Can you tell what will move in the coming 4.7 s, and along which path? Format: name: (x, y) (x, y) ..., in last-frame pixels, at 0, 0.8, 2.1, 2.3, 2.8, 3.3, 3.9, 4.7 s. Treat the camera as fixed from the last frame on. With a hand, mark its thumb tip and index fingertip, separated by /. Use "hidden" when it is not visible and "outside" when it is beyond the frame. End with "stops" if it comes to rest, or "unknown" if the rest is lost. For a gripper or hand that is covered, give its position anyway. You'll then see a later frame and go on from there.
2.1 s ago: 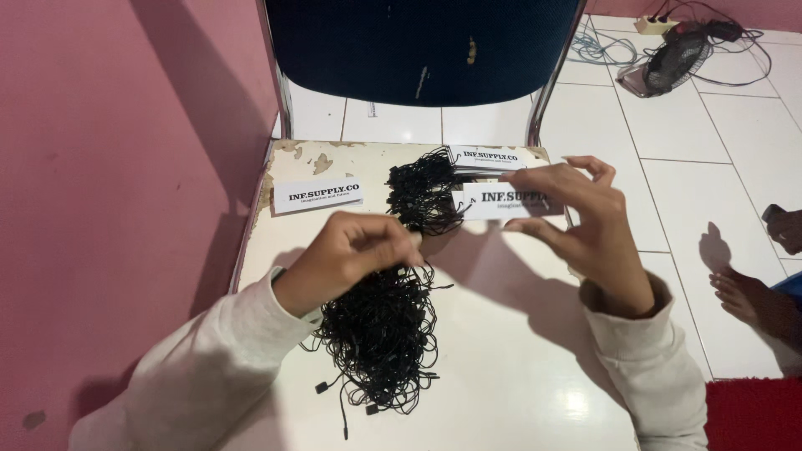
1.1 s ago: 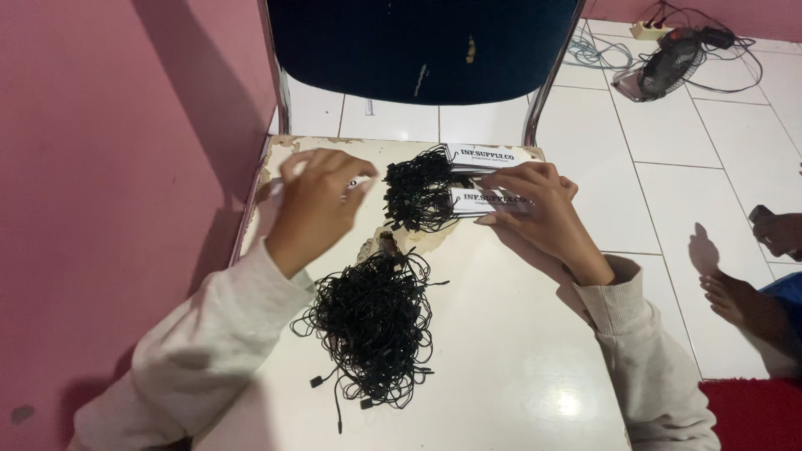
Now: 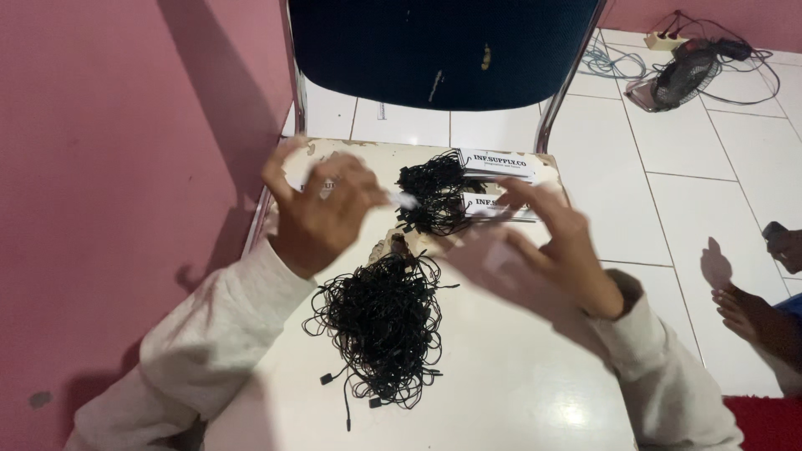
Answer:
white INF.SUPPLY.CO hang tag: (368, 194) (414, 234) (431, 342) (410, 364) (451, 190) (454, 206) (452, 200) (453, 188)
black tag string: hidden hidden (441, 291) (461, 277) (436, 220) (422, 228) (422, 223) (412, 234)
left hand: (387, 186)/(368, 192) (395, 226)/(389, 222) (418, 296)/(407, 310) (406, 334)/(394, 337) (420, 215)/(432, 219) (411, 229)/(435, 231) (413, 217)/(433, 227) (413, 210)/(426, 220)
right hand: (499, 233)/(502, 178) (462, 244)/(453, 207) (437, 290)/(453, 305) (460, 251)/(450, 269) (457, 201)/(448, 201) (438, 208)/(427, 208) (444, 203)/(432, 203) (425, 223)/(419, 210)

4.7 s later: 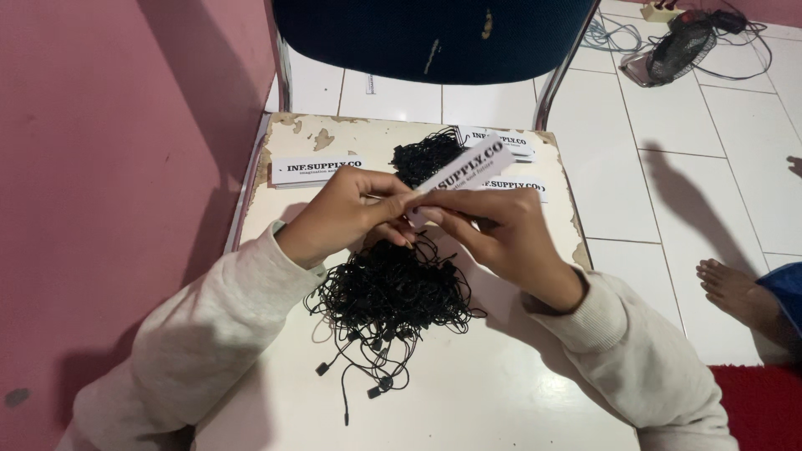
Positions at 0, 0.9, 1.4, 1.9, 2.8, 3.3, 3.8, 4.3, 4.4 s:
white INF.SUPPLY.CO hang tag: (460, 174) (471, 188) (497, 171) (505, 187) stops
white INF.SUPPLY.CO hang tag: (316, 169) (316, 169) (316, 169) (316, 169) (318, 171) (396, 191) (440, 220) (422, 202) (426, 221)
black tag string: (412, 222) (432, 200) (447, 200) (442, 199) hidden hidden hidden hidden hidden
left hand: (412, 196)/(425, 206) (427, 218)/(428, 195) (442, 251)/(442, 248) (419, 210)/(413, 209) (341, 187)/(344, 160) (412, 190)/(400, 199) (422, 215)/(415, 189) (401, 178)/(391, 192) (408, 196)/(399, 205)
right hand: (427, 211)/(420, 196) (469, 179)/(468, 161) (484, 178)/(509, 148) (507, 198)/(499, 171) (493, 205)/(496, 166) (496, 209)/(476, 159) (470, 217)/(463, 174) (449, 292)/(453, 286) (454, 288)/(454, 280)

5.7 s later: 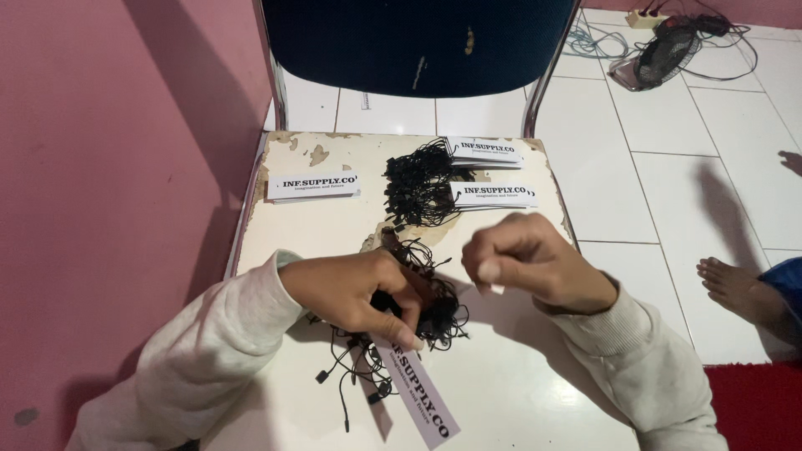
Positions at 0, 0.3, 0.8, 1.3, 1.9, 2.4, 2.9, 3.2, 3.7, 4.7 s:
white INF.SUPPLY.CO hang tag: (416, 386) (429, 368) (435, 353) (422, 218) (444, 209) (442, 217) (442, 224) (443, 229) (432, 197) (447, 252)
black tag string: hidden hidden (460, 257) (477, 198) (425, 241) (414, 238) (414, 247) (415, 250) (415, 249) (426, 245)
left hand: (418, 347)/(401, 346) (421, 333)/(413, 329) (438, 329)/(422, 321) (397, 207)/(398, 214) (406, 224)/(424, 219) (405, 236)/(422, 227) (400, 242)/(421, 237) (401, 245)/(420, 238) (405, 218)/(414, 230) (422, 258)/(424, 248)
right hand: (467, 270)/(472, 295) (432, 273)/(447, 286) (464, 232)/(472, 252) (505, 195)/(503, 213) (432, 225)/(437, 232) (426, 220)/(433, 227) (427, 222)/(432, 226) (428, 221)/(433, 226) (422, 266)/(426, 266) (432, 249)/(436, 244)

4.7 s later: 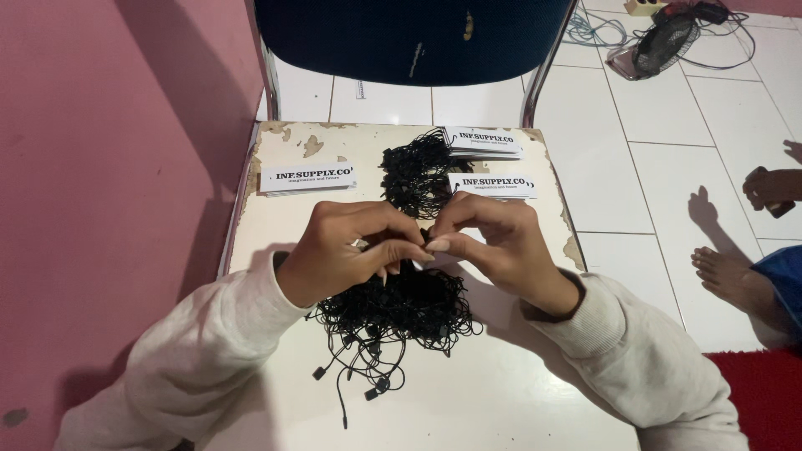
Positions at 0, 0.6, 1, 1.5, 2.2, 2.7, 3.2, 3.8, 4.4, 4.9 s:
white INF.SUPPLY.CO hang tag: (447, 247) (454, 230) (459, 219) (464, 206) (488, 183) stops
white INF.SUPPLY.CO hang tag: (306, 177) (306, 177) (306, 177) (306, 177) (306, 177) (306, 177) (311, 176) (396, 232) (401, 206) (408, 213)
black tag string: (425, 239) (423, 246) (392, 214) (372, 162) (427, 188) hidden hidden hidden hidden hidden
left hand: (422, 253)/(423, 243) (417, 247)/(423, 236) (387, 205)/(386, 190) (340, 140)/(329, 131) (390, 195)/(386, 189) (352, 188)/(358, 165) (335, 186)/(332, 173) (424, 246)/(416, 250) (387, 202)/(370, 202) (387, 203)/(375, 203)
right hand: (432, 243)/(436, 238) (439, 242)/(427, 249) (415, 254)/(393, 209) (437, 230)/(446, 163) (480, 197)/(466, 172) (472, 202)/(466, 173) (475, 202)/(468, 177) (431, 242)/(411, 186) (466, 315)/(472, 318) (448, 333)/(435, 327)

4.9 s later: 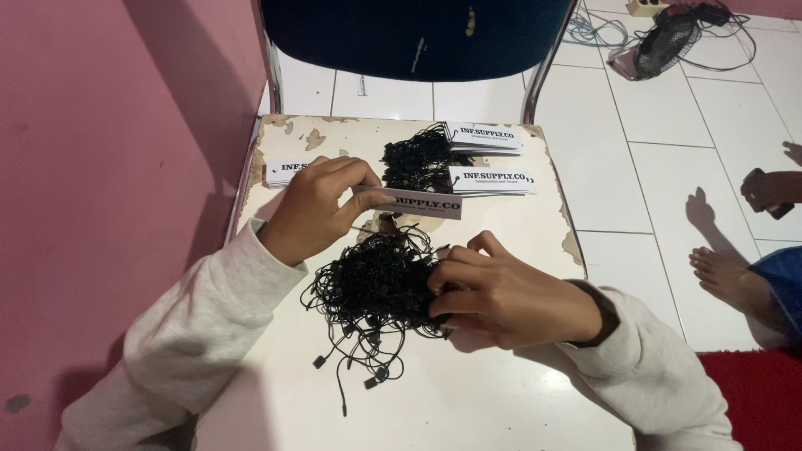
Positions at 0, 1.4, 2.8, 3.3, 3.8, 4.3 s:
white INF.SUPPLY.CO hang tag: (409, 202) (430, 367) (440, 177) (437, 170) stops
black tag string: hidden (452, 223) (425, 216) (422, 215) (416, 213) (414, 221)
left hand: (387, 195)/(376, 195) (417, 336)/(405, 330) (407, 205)/(428, 198) (405, 197)/(424, 190) (408, 198)/(424, 198) (412, 201)/(419, 203)
right hand: (446, 324)/(434, 318) (480, 235)/(469, 246) (444, 207)/(438, 212) (443, 211)/(435, 215) (434, 210)/(430, 210) (430, 218)/(424, 218)

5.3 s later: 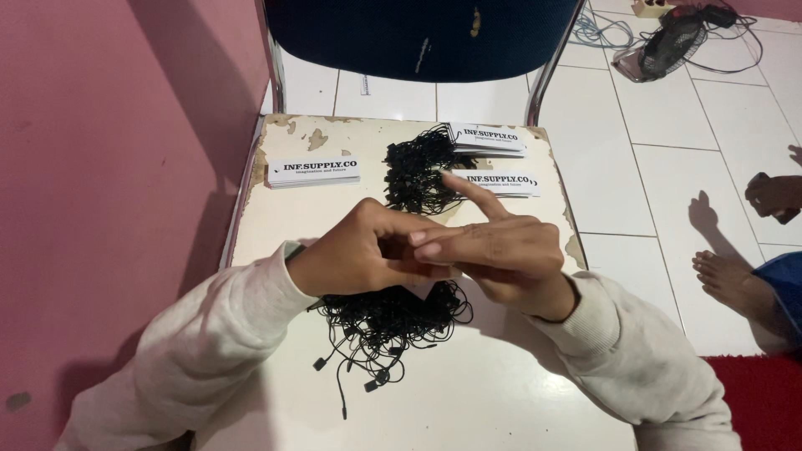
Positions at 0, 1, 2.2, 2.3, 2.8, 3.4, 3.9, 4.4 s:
white INF.SUPPLY.CO hang tag: (424, 283) (499, 171) (494, 184) stops
white INF.SUPPLY.CO hang tag: (313, 168) (313, 168) (313, 168) (316, 172) (320, 175) (406, 202) (409, 175) (417, 218)
left hand: (443, 283)/(457, 253) (408, 163)/(414, 171) (338, 189)/(333, 153) (340, 189)/(336, 163) (342, 192)/(334, 168) (431, 241)/(436, 204) (389, 181)/(372, 182) (399, 204)/(387, 207)
right hand: (447, 254)/(429, 254) (471, 199)/(477, 153) (470, 206)/(479, 172) (472, 205)/(480, 173) (472, 205)/(479, 174) (448, 227)/(448, 165) (450, 254)/(446, 247) (434, 268)/(427, 261)

